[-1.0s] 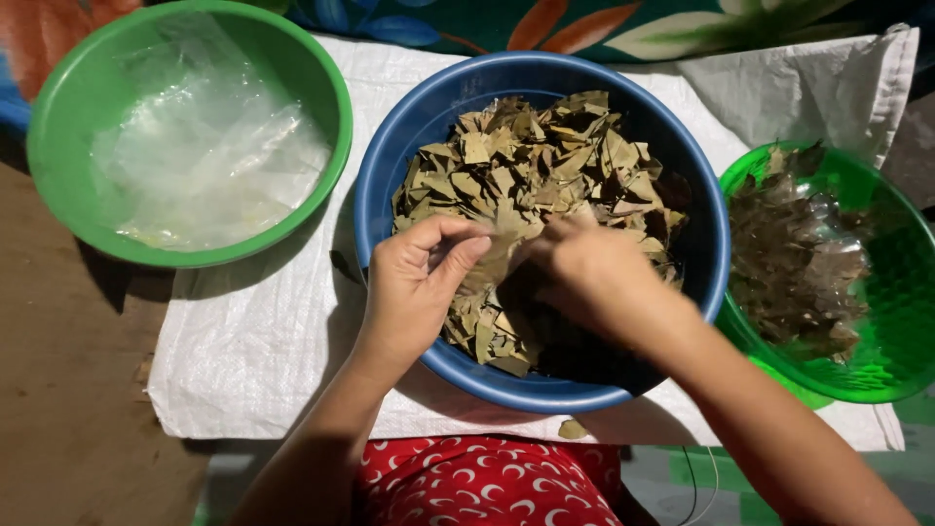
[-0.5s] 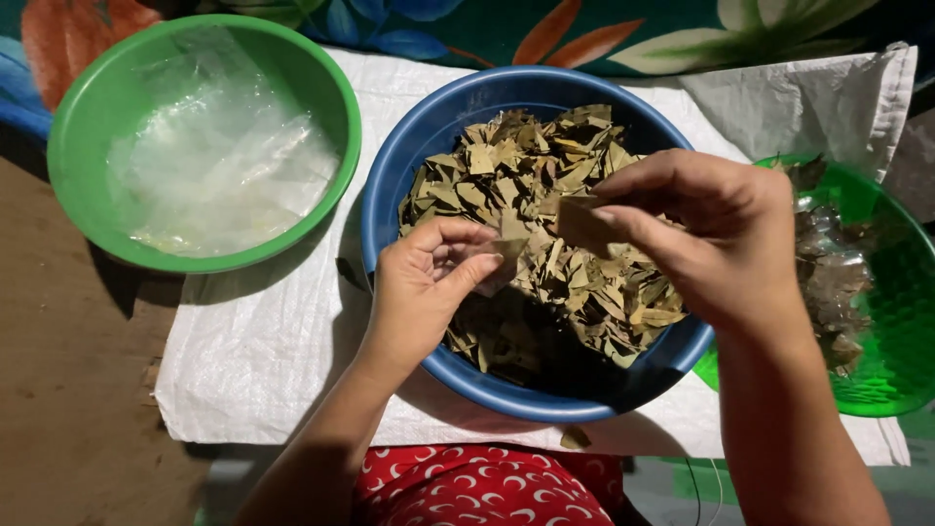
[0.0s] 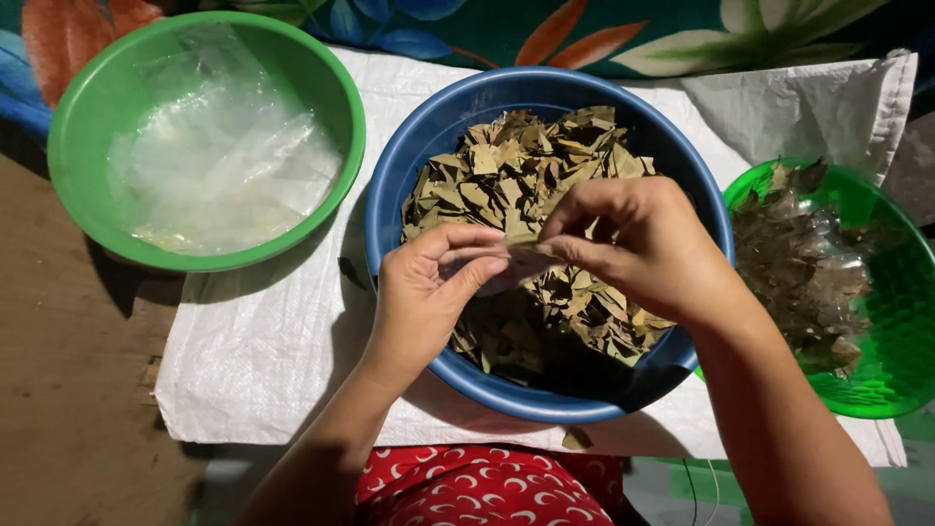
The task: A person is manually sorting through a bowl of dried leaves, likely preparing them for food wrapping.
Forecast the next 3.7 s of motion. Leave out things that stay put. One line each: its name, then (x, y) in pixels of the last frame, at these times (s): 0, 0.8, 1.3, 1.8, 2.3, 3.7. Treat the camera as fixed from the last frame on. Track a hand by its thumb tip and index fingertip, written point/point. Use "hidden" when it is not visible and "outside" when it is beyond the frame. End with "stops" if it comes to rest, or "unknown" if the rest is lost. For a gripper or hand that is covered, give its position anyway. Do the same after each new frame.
small clear plastic bag of leaves: (508, 263) (507, 250) (452, 216) (504, 235) (513, 251) (516, 250)
dried bay leaf piece: hidden hidden hidden (544, 268) (567, 212) (564, 250)
left hand: (505, 263)/(503, 239) (511, 230)/(506, 223) (450, 223)/(445, 204) (485, 230)/(487, 217) (489, 237)/(503, 238) (501, 259)/(476, 226)
right hand: (542, 247)/(543, 249) (526, 258)/(522, 258) (483, 283)/(479, 237) (557, 289)/(538, 274) (595, 220)/(550, 204) (575, 260)/(553, 250)

